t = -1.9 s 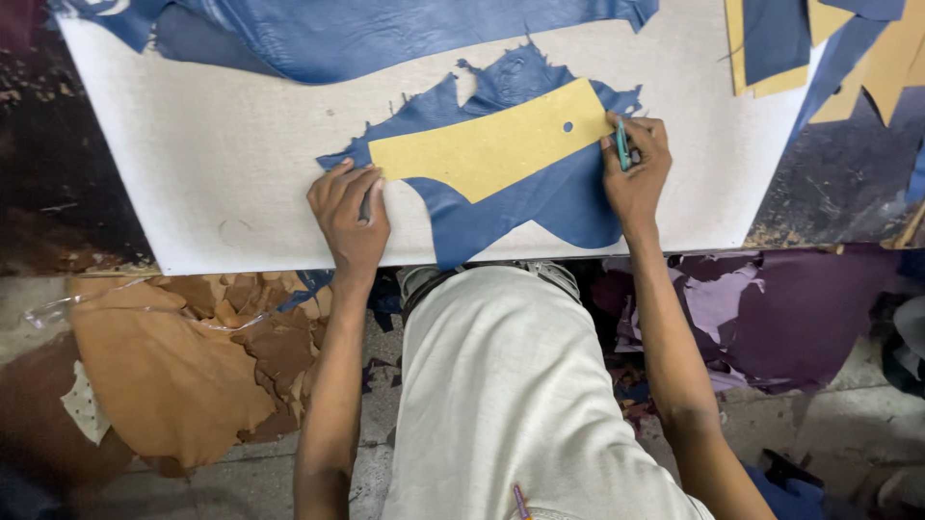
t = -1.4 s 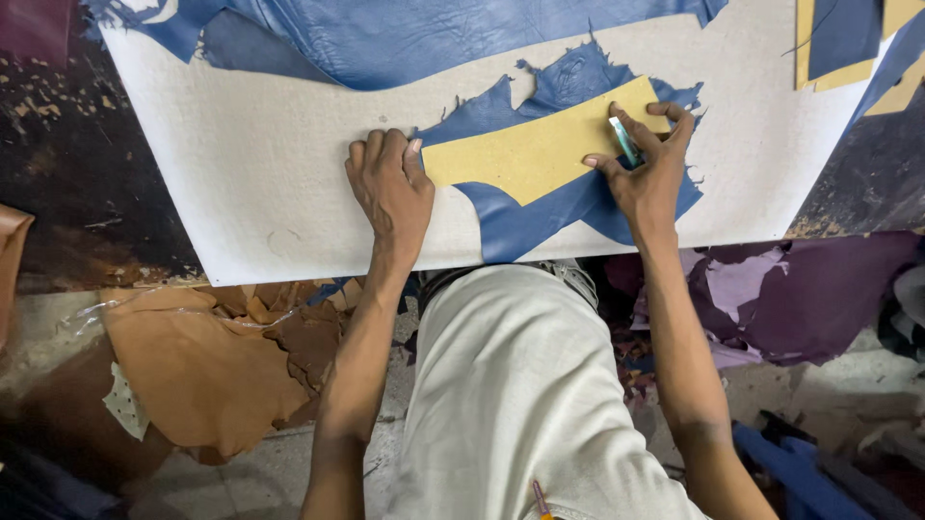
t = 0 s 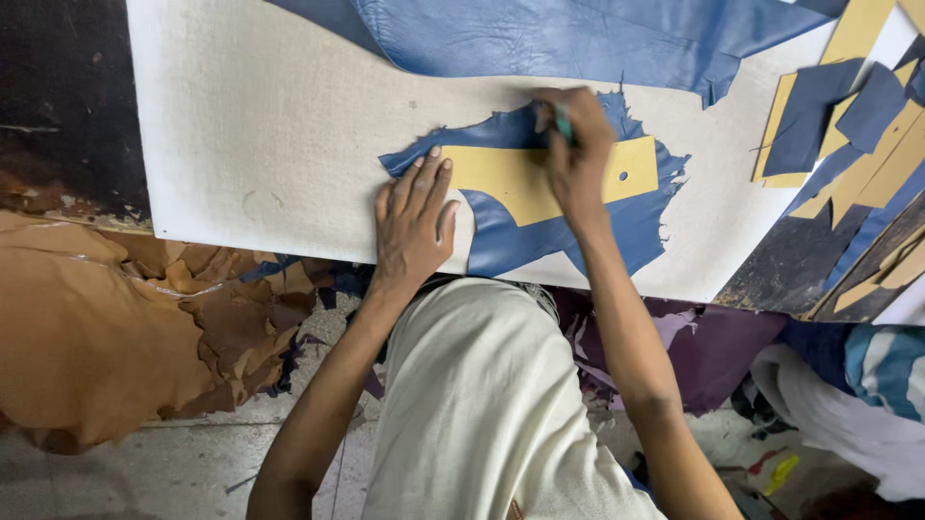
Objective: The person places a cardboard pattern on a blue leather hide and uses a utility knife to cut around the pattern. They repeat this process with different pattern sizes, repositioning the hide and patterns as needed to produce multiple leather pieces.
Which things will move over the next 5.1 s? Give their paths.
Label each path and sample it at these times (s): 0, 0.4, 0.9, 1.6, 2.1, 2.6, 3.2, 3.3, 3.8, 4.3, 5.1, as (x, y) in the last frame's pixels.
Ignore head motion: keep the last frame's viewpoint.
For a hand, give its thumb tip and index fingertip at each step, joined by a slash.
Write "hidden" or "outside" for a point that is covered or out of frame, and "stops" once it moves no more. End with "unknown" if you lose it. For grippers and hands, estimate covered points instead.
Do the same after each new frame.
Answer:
teal utility knife: (562, 124) (661, 197) (642, 198) (648, 269) (640, 199) (496, 150) (522, 156) (525, 160) (576, 154) (624, 147) (680, 188)
left hand: (456, 206)/(447, 166) (432, 184)/(432, 150) (414, 178)/(420, 155) (399, 177)/(418, 150) (399, 176)/(420, 148) (499, 242)/(491, 173) (512, 245)/(492, 183) (509, 242)/(488, 185) (503, 223)/(496, 180) (575, 198)/(610, 150) (582, 184)/(603, 138)
right hand: (562, 130)/(545, 106) (636, 192)/(648, 173) (623, 195)/(639, 176) (633, 231)/(639, 222) (611, 195)/(626, 176) (521, 181)/(503, 139) (450, 165)/(445, 136) (455, 178)/(450, 149) (671, 165)/(661, 137) (626, 171)/(634, 141) (690, 207)/(684, 188)

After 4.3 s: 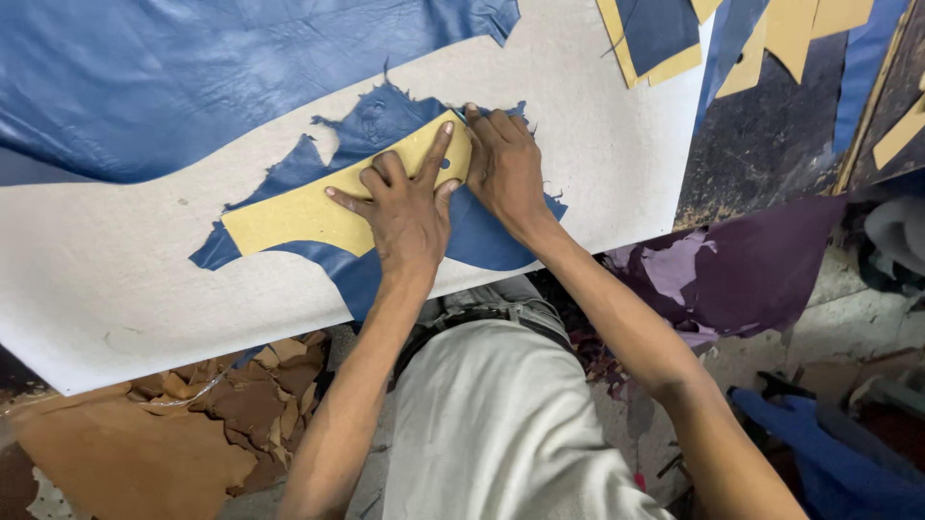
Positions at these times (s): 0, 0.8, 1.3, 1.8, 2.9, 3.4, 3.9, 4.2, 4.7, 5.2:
teal utility knife: (462, 116) (564, 124) (586, 208) (278, 253) (384, 240) hidden hidden hidden (475, 198) (609, 101)
left hand: (451, 186)/(447, 126) (445, 171)/(435, 117) (248, 236)/(312, 181) (306, 185)/(340, 167) (375, 179)/(358, 183) unknown
right hand: (480, 138)/(469, 104) (587, 139)/(569, 122) (605, 215)/(595, 209) (278, 254)/(261, 228) (333, 259)/(296, 239) (376, 248)/(338, 224) (402, 265)/(385, 243) (412, 268)/(396, 246) (427, 246)/(400, 234) (558, 146)/(522, 128)

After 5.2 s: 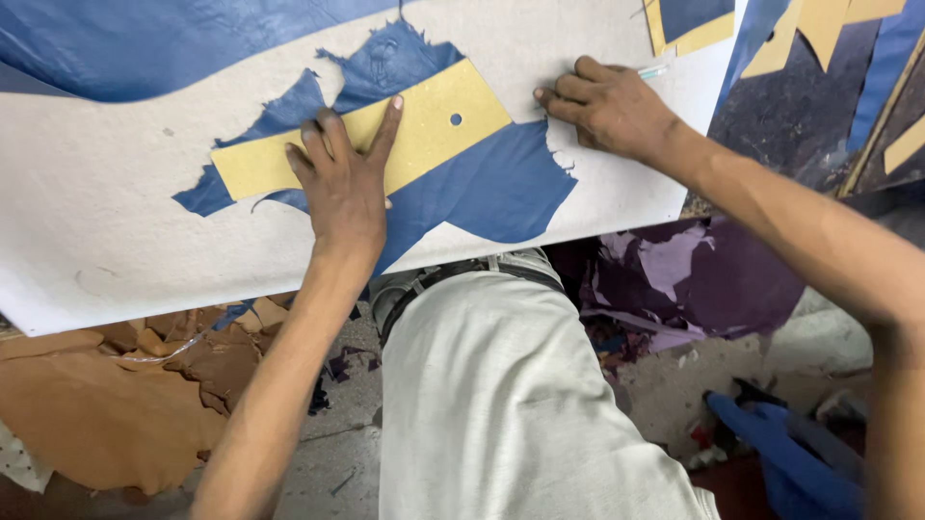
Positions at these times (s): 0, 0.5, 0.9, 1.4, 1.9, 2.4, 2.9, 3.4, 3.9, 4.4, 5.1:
teal utility knife: (636, 75) (559, 68) (545, 46) (497, 230) (578, 257) (766, 247) (887, 128) (865, 119) (780, 186) (569, 153) (519, 133)
long curved yellow cardboard pattern: (370, 144) (370, 144) (396, 253) (395, 268) (496, 178) (749, 171) (732, 108) hidden hidden hidden hidden
ragged blue leather scrap: (451, 192) (451, 192) (451, 192) (451, 192) (451, 192) (451, 192) (451, 192) (451, 192) (451, 192) (452, 185) (416, 194)
long curved blue leather panel: hidden hidden (365, 132) (381, 213) (522, 248) (767, 193) (769, 145) stops
long blue leather strip: (885, 72) (885, 72) (885, 72) (885, 72) (885, 72) (885, 72) (885, 72) outside (892, 56) (857, 70) (857, 70)
left hand: (361, 184)/(393, 99) (382, 186)/(349, 79) (363, 267)/(360, 235) (358, 263)/(376, 212) (510, 255)/(522, 245) (435, 208)/(431, 166) (420, 209)/(413, 173) (419, 208)/(415, 173) (403, 209)/(391, 172) (426, 196)/(407, 191) (381, 217)/(372, 236)
right hand: (576, 121)/(541, 97) (551, 73)/(547, 58) (504, 67)/(523, 62) (484, 260)/(480, 247) (548, 257)/(543, 249) (753, 221)/(750, 212) (898, 85)/(885, 124) (867, 82)/(870, 77) (780, 173)/(785, 142) (532, 165)/(563, 164) (524, 123)/(527, 123)

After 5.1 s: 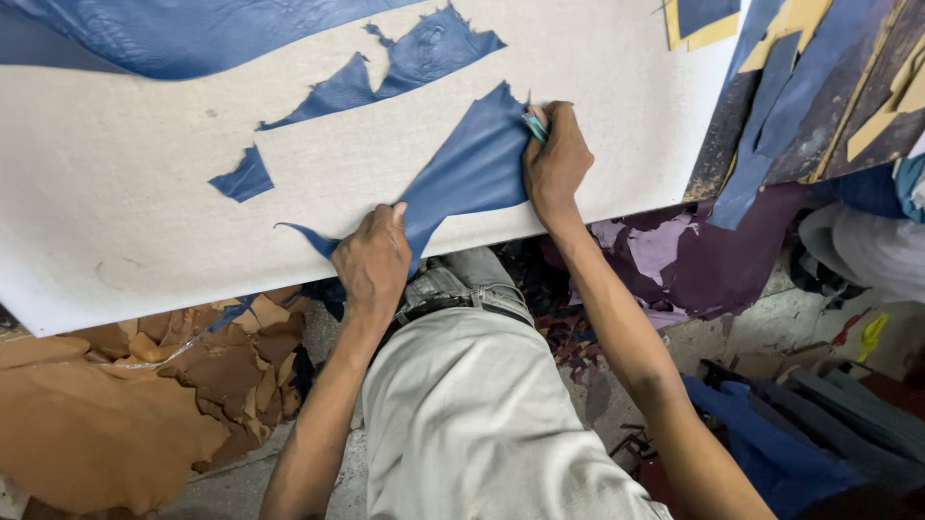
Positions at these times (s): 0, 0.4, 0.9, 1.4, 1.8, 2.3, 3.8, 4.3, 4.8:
teal utility knife: (536, 127) (552, 126) (725, 14) outside outside outside (505, 210) (553, 191) (553, 193)
ragged blue leather scrap: (445, 185) (463, 180) (481, 167) (468, 169) (472, 157) stops
small rectangular yellow cardboard pattern: outside outside outside outside outside outside (491, 160) stops
left hand: (401, 210)/(390, 230) (546, 203)/(514, 139) (469, 168)/(431, 120) (540, 181)/(527, 128) (425, 202)/(404, 156) (431, 201)/(412, 159) (419, 202)/(421, 155) (417, 181)/(422, 151) (429, 215)/(413, 164)
right hand: (541, 117)/(543, 117) (545, 115)/(543, 119) (682, 10)/outside outside outside outside (488, 211)/(465, 227) (526, 187)/(534, 170) (530, 187)/(533, 173)

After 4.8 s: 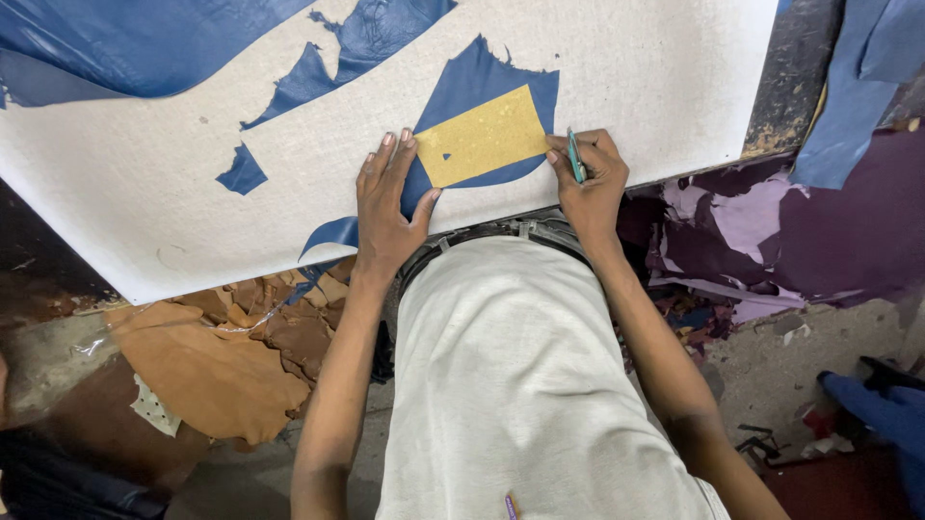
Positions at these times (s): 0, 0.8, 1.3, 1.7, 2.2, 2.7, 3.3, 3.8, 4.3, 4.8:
teal utility knife: (575, 157) (600, 137) (494, 121) (618, 78) (554, 120) (572, 166) (477, 214) (507, 215) (536, 216) (571, 163)
left hand: (437, 193)/(412, 142) (459, 206)/(434, 150) (534, 223)/(515, 154) (533, 218)/(524, 148) (510, 217)/(520, 137) (500, 208)/(524, 131) (476, 119)/(543, 111) (468, 119)/(549, 99) (476, 118)/(554, 99) (470, 126)/(545, 110)
right hand: (548, 153)/(550, 137) (584, 152)/(590, 123) (473, 147)/(440, 122) (554, 114)/(521, 87) (553, 121)/(550, 94) (583, 179)/(577, 153) (475, 215)/(472, 186) (444, 180)/(441, 147) (498, 219)/(463, 184) (508, 198)/(484, 178)

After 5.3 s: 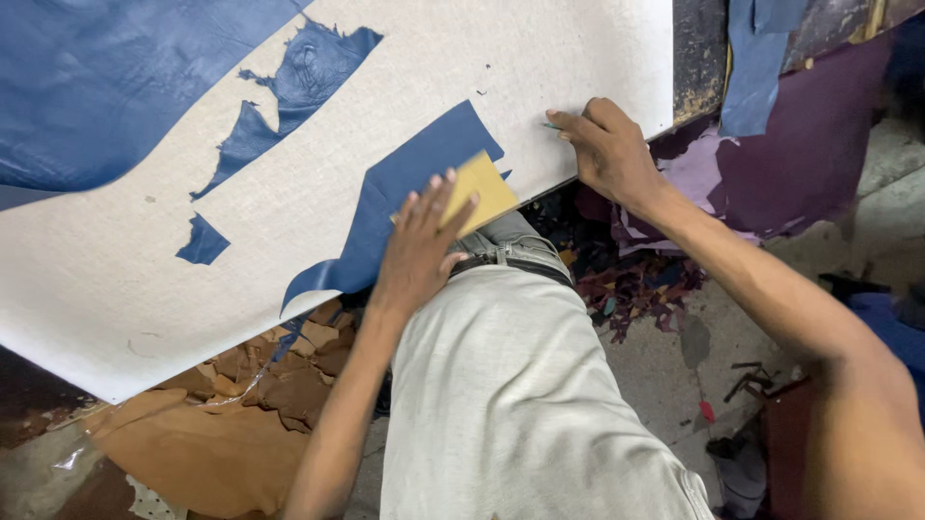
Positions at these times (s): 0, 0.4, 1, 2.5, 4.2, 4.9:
teal utility knife: (555, 126) (450, 112) outside (397, 172) (449, 115) (556, 112)
ragged blue leather scrap: (361, 248) (361, 248) (361, 248) (351, 256) (377, 238) hidden
small rectangular yellow cardboard pattern: (470, 195) (472, 222) (383, 180) (325, 260) hidden hidden
rectangular blue leather panel: (431, 152) (424, 160) outside hidden hidden hidden
jagged wrinkled blue leather offcut: (289, 94) (289, 94) (289, 94) (322, 210) hidden hidden
small angular blue leather offcut: (202, 243) (202, 243) (202, 243) (202, 243) (202, 243) (255, 223)
left hand: (460, 251)/(481, 194) (449, 260)/(468, 215) (376, 208)/(379, 201) (346, 276)/(338, 268) outside (258, 239)/(264, 234)
right hand: (573, 140)/(550, 117) (454, 137)/(459, 108) outside (404, 192)/(392, 168) (457, 144)/(457, 117) (529, 126)/(546, 120)

